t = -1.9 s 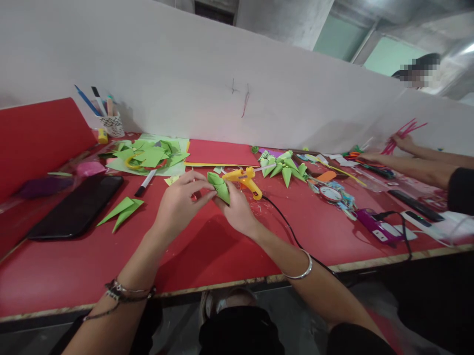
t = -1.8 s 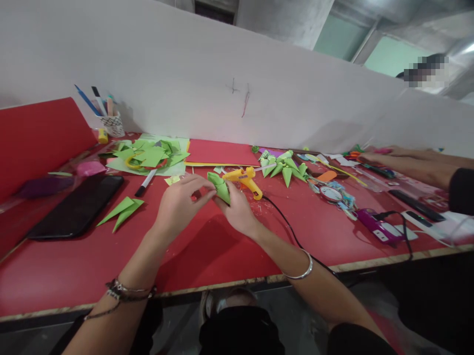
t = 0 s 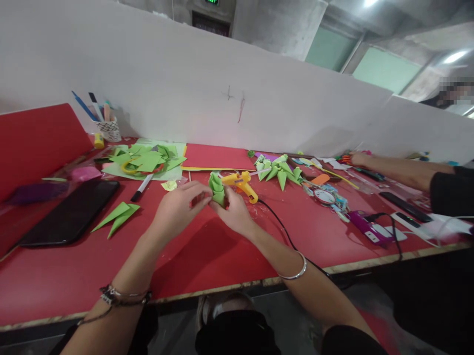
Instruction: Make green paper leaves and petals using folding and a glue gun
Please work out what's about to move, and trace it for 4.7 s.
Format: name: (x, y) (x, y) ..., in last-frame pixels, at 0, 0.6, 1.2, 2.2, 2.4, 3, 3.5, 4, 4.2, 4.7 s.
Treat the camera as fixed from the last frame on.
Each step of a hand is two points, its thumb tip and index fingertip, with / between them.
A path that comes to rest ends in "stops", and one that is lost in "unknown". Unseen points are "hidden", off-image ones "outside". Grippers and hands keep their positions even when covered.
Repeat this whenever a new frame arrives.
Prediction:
green folded paper flower bud: (217, 188) (216, 191) (216, 195) (205, 192) (202, 189) (202, 197) stops
left hand: (208, 198)/(211, 198) (206, 199)/(206, 201) (214, 207)/(213, 189) (213, 204)/(213, 200) (209, 199)/(209, 197) (206, 207)/(210, 199) (205, 211)/(211, 200) (206, 210)/(211, 206) (206, 211)/(209, 201) (208, 206)/(205, 195)
right hand: (209, 202)/(211, 192) (208, 202)/(209, 202) (206, 210)/(207, 212) (204, 211)/(203, 212) (204, 211)/(201, 207) (209, 207)/(207, 205) stops

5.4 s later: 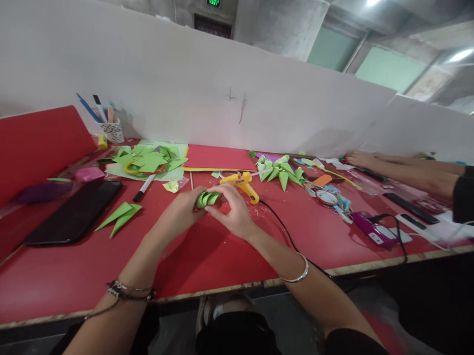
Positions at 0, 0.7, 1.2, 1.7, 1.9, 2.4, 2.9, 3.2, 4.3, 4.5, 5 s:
left hand: (206, 209)/(210, 201) (206, 209)/(209, 204) (204, 212)/(205, 206) (202, 207)/(201, 202) (202, 204)/(204, 194) (202, 205)/(198, 200) (206, 209)/(203, 211) (205, 210)/(204, 209) (208, 209)/(209, 203) (210, 209)/(214, 200) (207, 207)/(208, 207)
right hand: (207, 208)/(208, 194) (209, 205)/(206, 200) (206, 209)/(205, 202) (211, 204)/(210, 199) (211, 204)/(210, 192) (214, 200)/(204, 191) (210, 204)/(198, 195) (209, 206)/(197, 195) (205, 210)/(205, 188) (207, 206)/(207, 193) (209, 205)/(206, 196)

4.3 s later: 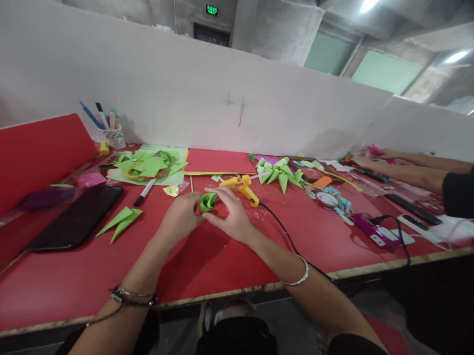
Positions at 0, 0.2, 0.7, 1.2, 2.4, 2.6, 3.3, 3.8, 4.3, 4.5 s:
green folded paper flower bud: (207, 202) (209, 201) (210, 199) (210, 202) (209, 204) (214, 198) (209, 190) (212, 184) (202, 186) (197, 189)
left hand: (208, 213)/(209, 207) (210, 213)/(214, 204) (208, 210)/(208, 211) (209, 210)/(211, 206) (209, 214)/(213, 212) (216, 216)/(214, 222) (215, 216)/(216, 236) (216, 219)/(209, 235) (209, 201)/(213, 199) (205, 195)/(204, 201)
right hand: (205, 214)/(205, 193) (207, 210)/(207, 197) (209, 209)/(206, 200) (209, 212)/(205, 198) (205, 213)/(204, 203) (210, 206)/(207, 207) (205, 212)/(201, 216) (212, 203)/(207, 208) (214, 202)/(205, 212) (208, 211)/(198, 219)

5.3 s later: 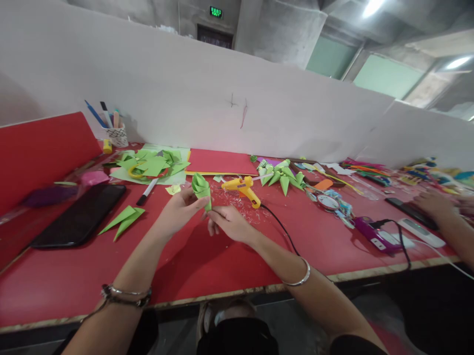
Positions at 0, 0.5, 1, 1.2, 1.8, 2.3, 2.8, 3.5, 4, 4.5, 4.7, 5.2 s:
green folded paper flower bud: (201, 190) (206, 190) (205, 207) (206, 208) (204, 207) (211, 218) stops
small clear bag of yellow stamens: (174, 189) (174, 189) (174, 189) (174, 189) (182, 186) (207, 191) (210, 200) (210, 205) (213, 207) (209, 203) (199, 195) (192, 188)
small yellow flower stamen bunch: hidden hidden hidden hidden hidden hidden hidden hidden hidden (221, 197) (217, 187) (218, 203)
left hand: (211, 198)/(206, 203) (208, 203)/(203, 201) (180, 203)/(175, 201) (174, 192)/(166, 193) (187, 188)/(177, 185) (204, 200)/(202, 190) (209, 207)/(210, 198) (209, 192)/(215, 194) (213, 193)/(220, 194) (203, 189)/(204, 200) (194, 182)/(190, 195) (186, 177)/(183, 188)
right hand: (208, 213)/(199, 222) (209, 209)/(206, 223) (208, 223)/(223, 232) (206, 223)/(223, 232) (207, 221)/(219, 231) (224, 197)/(216, 194) (221, 200)/(215, 201) (211, 211)/(207, 203) (208, 212)/(209, 211) (222, 201)/(217, 200) (226, 197)/(216, 190) (213, 208)/(219, 205)

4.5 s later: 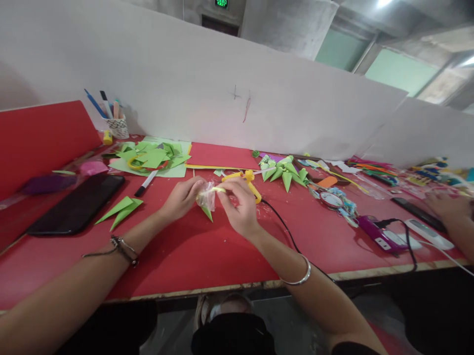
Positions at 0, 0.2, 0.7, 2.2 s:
small clear bag of yellow stamens: (206, 195) (196, 187) (190, 180) (181, 176)
small yellow flower stamen bunch: (218, 189) (215, 179) (216, 196) hidden
left hand: (201, 181)/(202, 193) (192, 175)/(188, 187) (184, 168)/(181, 181) (188, 179)/(189, 171)
right hand: (220, 193)/(215, 192) (224, 190)/(214, 182) (211, 201)/(217, 198) (205, 208)/(199, 202)

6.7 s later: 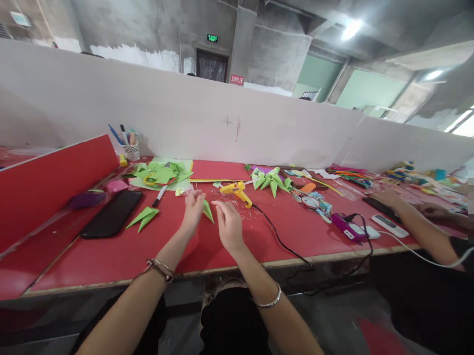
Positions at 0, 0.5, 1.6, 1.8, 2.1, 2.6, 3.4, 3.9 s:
green folded paper flower bud: (207, 210) (208, 205) (207, 203) (205, 202) (206, 202) (205, 201) (199, 201) (201, 208)
small yellow flower stamen bunch: hidden hidden (212, 199) (213, 198) (212, 198) (211, 199) (204, 192) (208, 200)
left hand: (203, 195)/(203, 194) (212, 211)/(208, 201) (204, 201)/(208, 192) (203, 199)/(206, 192) (203, 200)/(207, 192) (203, 197)/(206, 191) (197, 191)/(202, 198) (206, 197)/(205, 210)
right hand: (219, 209)/(210, 201) (221, 199)/(214, 198) (212, 200)/(209, 197) (213, 198)/(210, 196) (212, 200)/(208, 196) (212, 201)/(208, 198) (209, 205)/(203, 190) (211, 201)/(205, 195)

